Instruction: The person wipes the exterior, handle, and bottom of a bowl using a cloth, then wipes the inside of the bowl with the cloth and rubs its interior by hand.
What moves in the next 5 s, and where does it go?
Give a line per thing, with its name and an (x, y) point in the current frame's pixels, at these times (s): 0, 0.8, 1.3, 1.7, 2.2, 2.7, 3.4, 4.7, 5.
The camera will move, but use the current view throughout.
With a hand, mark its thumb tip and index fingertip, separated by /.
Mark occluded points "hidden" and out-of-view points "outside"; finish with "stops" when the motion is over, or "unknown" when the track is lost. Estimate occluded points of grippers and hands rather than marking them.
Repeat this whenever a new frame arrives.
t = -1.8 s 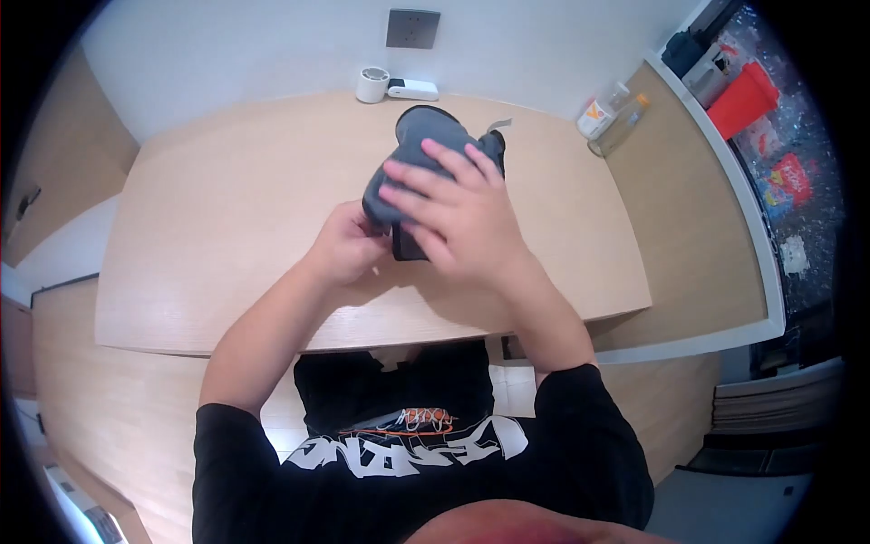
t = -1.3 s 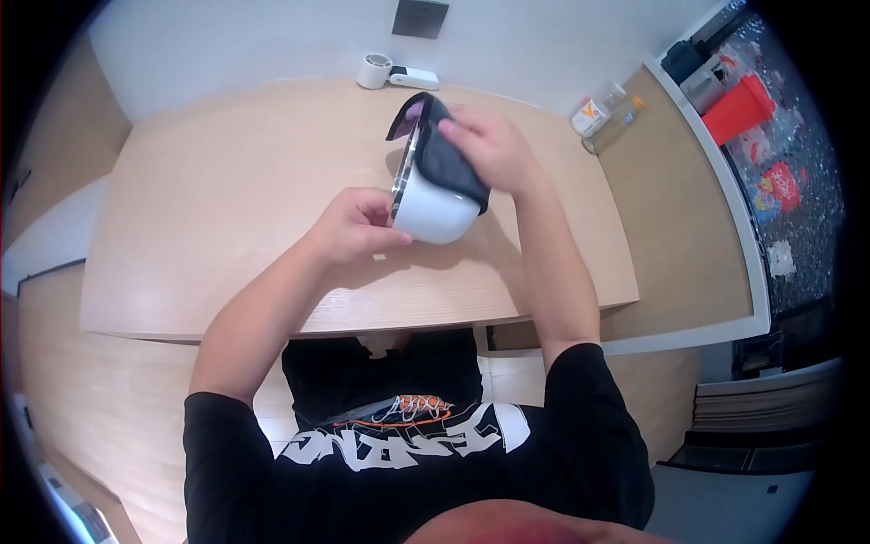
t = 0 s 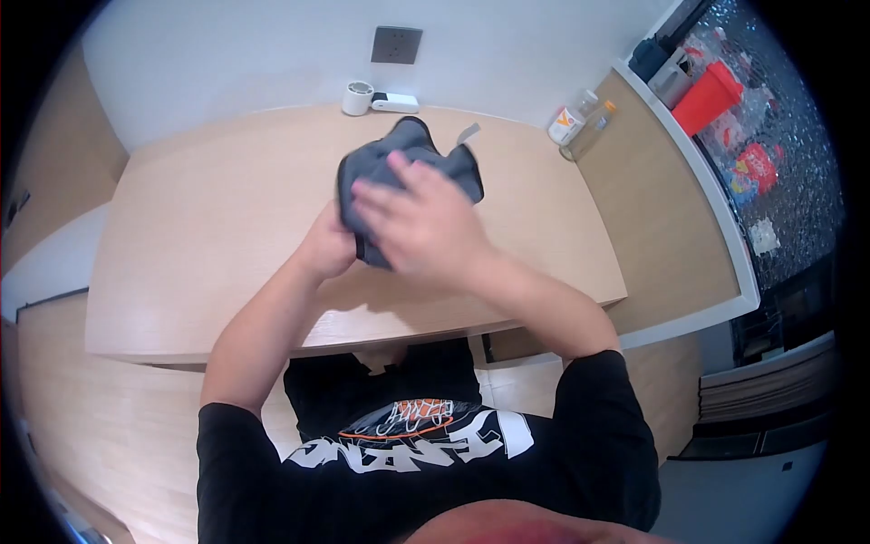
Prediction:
white handled bowl with steel interior: hidden hidden (404, 245) (403, 198) (419, 211) (412, 198) (404, 207) (402, 221) (406, 222)
gray and purple cloth: (401, 177) (406, 171) (403, 192) (472, 183) (444, 132) (471, 142) (453, 154) (457, 172) (465, 181)
left hand: (383, 227)/(391, 193) (393, 225)/(403, 196) (394, 260)/(407, 233) (390, 248)/(396, 231) (385, 263)/(389, 251) (366, 203)/(352, 161) (398, 247)/(356, 160) (391, 253)/(362, 177) (396, 257)/(366, 174)
right hand: (388, 234)/(367, 207) (386, 228)/(372, 212) (392, 188)/(393, 172) (540, 139)/(520, 131) (465, 152)/(445, 130) (457, 153)/(458, 142) (443, 174)/(439, 152) (458, 190)/(456, 179) (445, 178)/(453, 153)

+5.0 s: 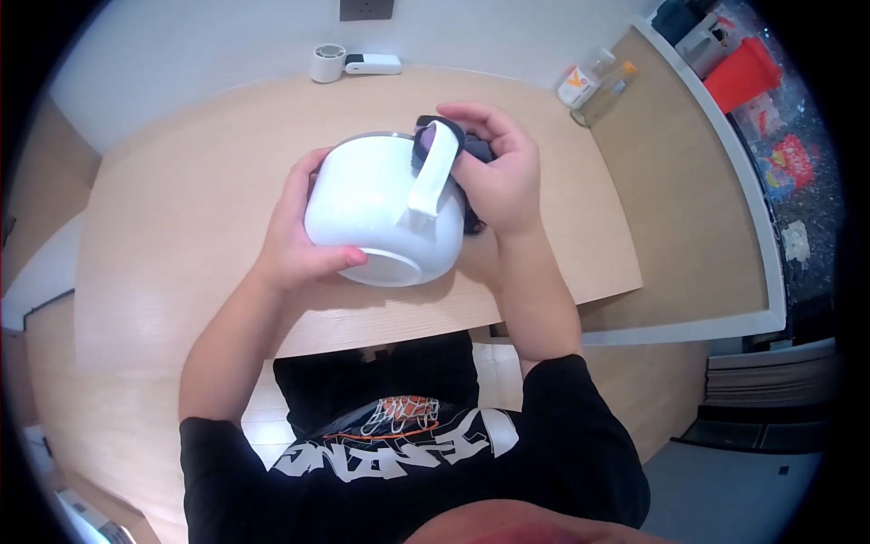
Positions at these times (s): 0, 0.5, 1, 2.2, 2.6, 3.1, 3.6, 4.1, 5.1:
white handled bowl with steel interior: (382, 208) (372, 206) (348, 180) (352, 182) (351, 188) (351, 193) (347, 195) (357, 200) (348, 205)
gray and purple cloth: (459, 152) (434, 166) (429, 187) (429, 195) (414, 162) (425, 195) (433, 207) (422, 160) (425, 182)
left hand: (367, 257)/(334, 148) (357, 247)/(332, 149) (366, 225)/(297, 146) (353, 224)/(293, 145) (349, 240)/(295, 140) (341, 237)/(306, 138) (337, 242)/(302, 142) (361, 257)/(304, 149) (338, 254)/(309, 146)
right hand: (433, 149)/(444, 116) (440, 196)/(418, 193) (407, 186)/(424, 152) (412, 164)/(399, 133) (417, 183)/(384, 161) (430, 208)/(407, 194) (413, 165)/(423, 125) (422, 144)/(435, 132) (410, 185)/(428, 159)

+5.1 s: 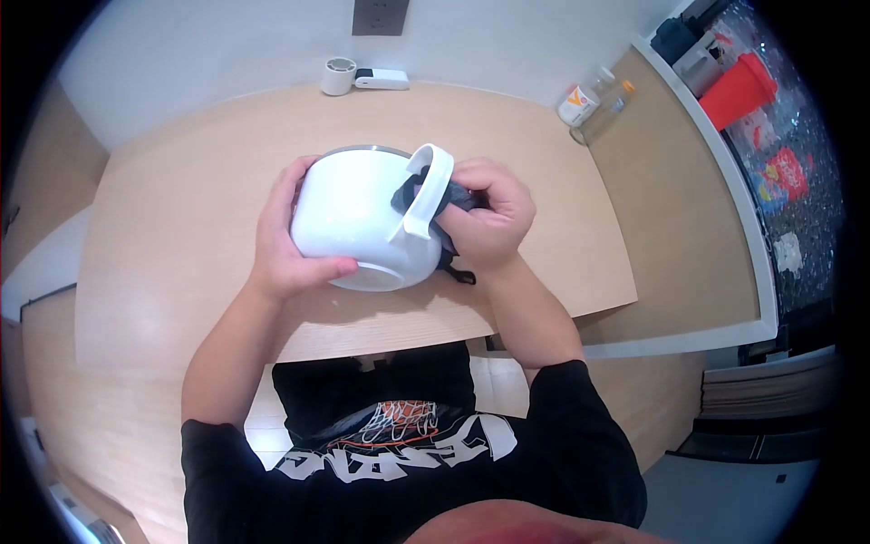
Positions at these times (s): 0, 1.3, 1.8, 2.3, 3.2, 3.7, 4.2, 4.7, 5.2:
white handled bowl with steel interior: (364, 218) (348, 196) (346, 201) (347, 192) (363, 185) (360, 176) (345, 167) (325, 172) (356, 187)
gray and purple cloth: (438, 199) (393, 242) (423, 207) (406, 179) (461, 162) (523, 139) (357, 171) (389, 180) (425, 246)
left hand: (356, 264)/(328, 158) (308, 221)/(300, 146) (298, 225)/(307, 145) (310, 209)/(304, 151) (321, 211)/(323, 132) (319, 204)/(317, 131) (287, 166)/(309, 134) (322, 232)/(300, 131) (256, 179)/(324, 145)
right hand: (423, 201)/(441, 177) (404, 235)/(405, 221) (433, 174)/(435, 166) (413, 179)/(415, 142) (500, 127)/(480, 133) (569, 135)/(551, 95) (401, 214)/(382, 165) (361, 210)/(366, 129) (373, 256)/(386, 163)

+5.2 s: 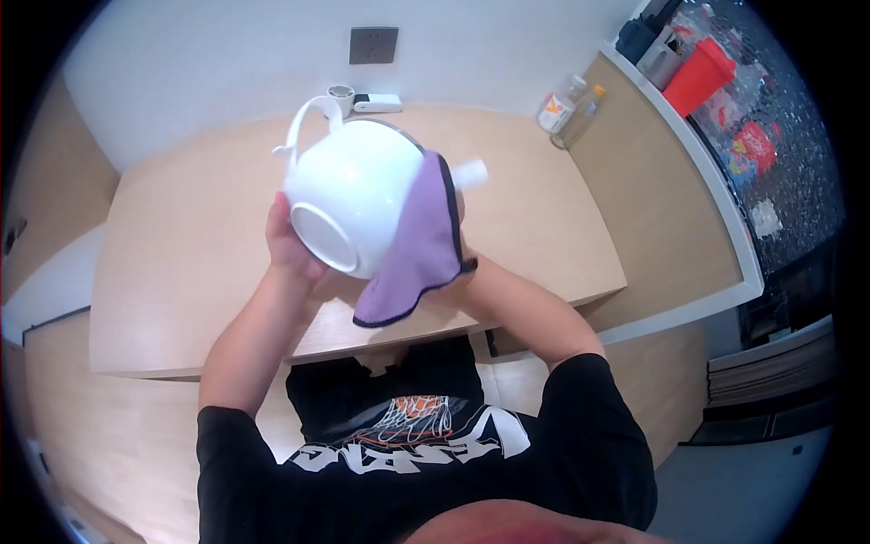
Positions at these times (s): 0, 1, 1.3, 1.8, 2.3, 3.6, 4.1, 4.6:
white handled bowl with steel interior: (357, 197) (348, 210) (373, 235) (358, 236) (369, 252) (385, 293) (384, 212) (375, 238)
gray and purple cloth: (419, 242) (422, 218) (417, 228) (374, 233) (457, 198) (460, 219) (468, 223) (435, 256)
left hand: (273, 192)/(328, 164) (312, 254)/(303, 153) (292, 212)/(328, 216) (279, 215)/(320, 225) (252, 197)/(284, 238) (259, 214)/(295, 272) (278, 218)/(283, 179) (318, 245)/(307, 263)
right hand: (375, 253)/(382, 176) (397, 193)/(397, 172) (408, 229)/(401, 212) (370, 243)/(360, 219) (425, 213)/(411, 188) (447, 228)/(403, 240) (429, 220)/(427, 194) (414, 251)/(427, 229)

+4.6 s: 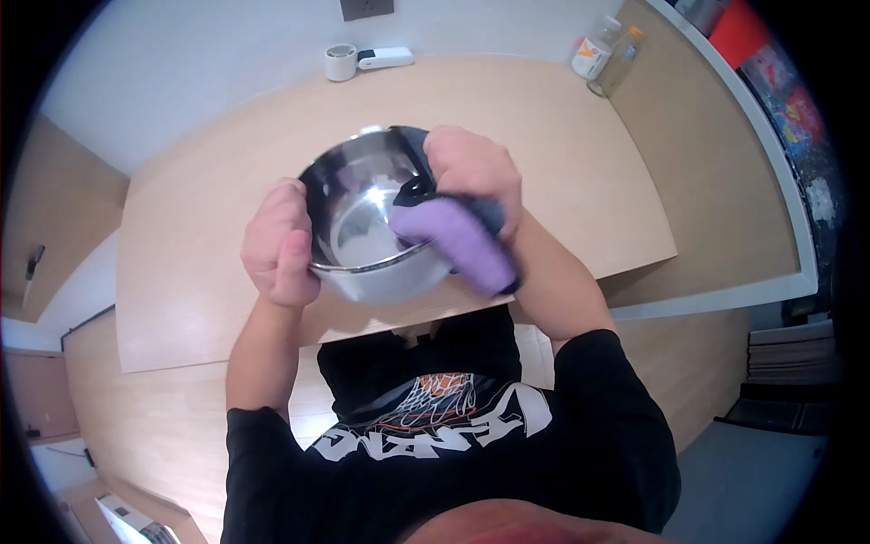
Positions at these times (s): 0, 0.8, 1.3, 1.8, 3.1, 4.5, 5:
white handled bowl with steel interior: (377, 214) (364, 147) (357, 168) (331, 150) (367, 179) (366, 152) (385, 170)
gray and purple cloth: (453, 228) (374, 206) (491, 120) (458, 101) (464, 122) (453, 188) (465, 212)
left hand: (305, 231)/(302, 249) (389, 203)/(332, 132) (326, 253)/(306, 140) (325, 221)/(287, 139) (277, 219)/(338, 152) (282, 148)/(323, 127) (311, 152)/(342, 138)
right hand: (426, 224)/(441, 196) (385, 203)/(389, 165) (520, 84)/(511, 63) (446, 120)/(433, 84) (469, 81)/(446, 69) (418, 123)/(400, 131) (451, 153)/(431, 161)

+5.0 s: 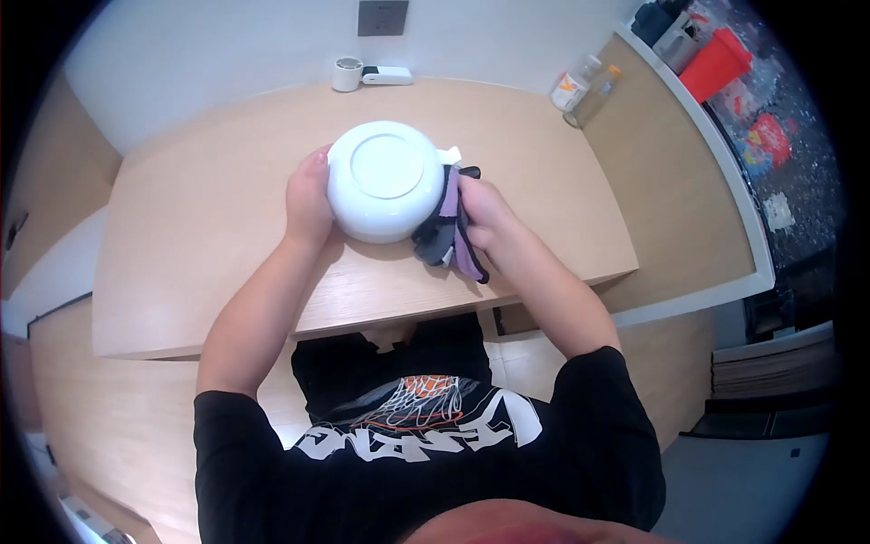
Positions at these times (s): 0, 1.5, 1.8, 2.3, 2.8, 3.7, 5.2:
white handled bowl with steel interior: (385, 181) (364, 198) (364, 198) (384, 200) (381, 188) (375, 182) (397, 171)
gray and purple cloth: (451, 226) (357, 174) (347, 182) (345, 203) (384, 147) (429, 162) (359, 216)
left hand: (323, 155)/(350, 147) (307, 134)/(326, 136) (324, 200)/(330, 149) (357, 227)/(355, 164) (375, 234)/(356, 156) (374, 231)/(353, 157) (380, 211)/(358, 162)
right hand: (443, 172)/(424, 178) (375, 159)/(366, 118) (337, 188)/(352, 126) (347, 212)/(321, 163) (393, 140)/(404, 140) (422, 135)/(432, 145) (365, 226)/(343, 187)

